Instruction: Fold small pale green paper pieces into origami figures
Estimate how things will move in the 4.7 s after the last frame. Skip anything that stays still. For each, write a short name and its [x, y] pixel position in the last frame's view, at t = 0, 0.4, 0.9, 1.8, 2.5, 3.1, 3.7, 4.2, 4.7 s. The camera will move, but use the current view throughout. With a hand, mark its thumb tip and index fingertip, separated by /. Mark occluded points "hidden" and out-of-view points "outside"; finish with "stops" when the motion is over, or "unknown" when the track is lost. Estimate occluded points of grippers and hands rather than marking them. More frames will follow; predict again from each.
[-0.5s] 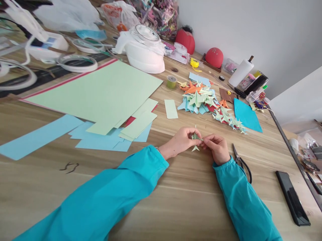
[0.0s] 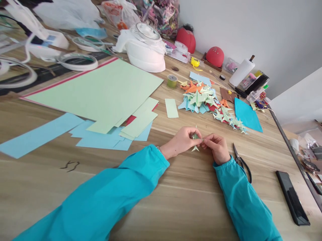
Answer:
right hand: [203, 140]/[204, 143] [204, 142]/[204, 140] [203, 139]/[203, 140] [204, 137]/[204, 140] [207, 137]/[205, 135] [204, 138]/[204, 139] stops

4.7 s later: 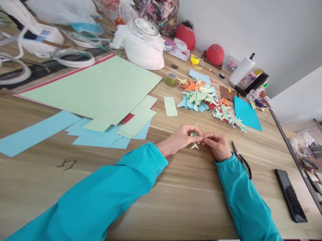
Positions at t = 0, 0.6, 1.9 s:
right hand: [203, 140]/[203, 138] [203, 139]/[203, 137] [202, 138]/[205, 129]

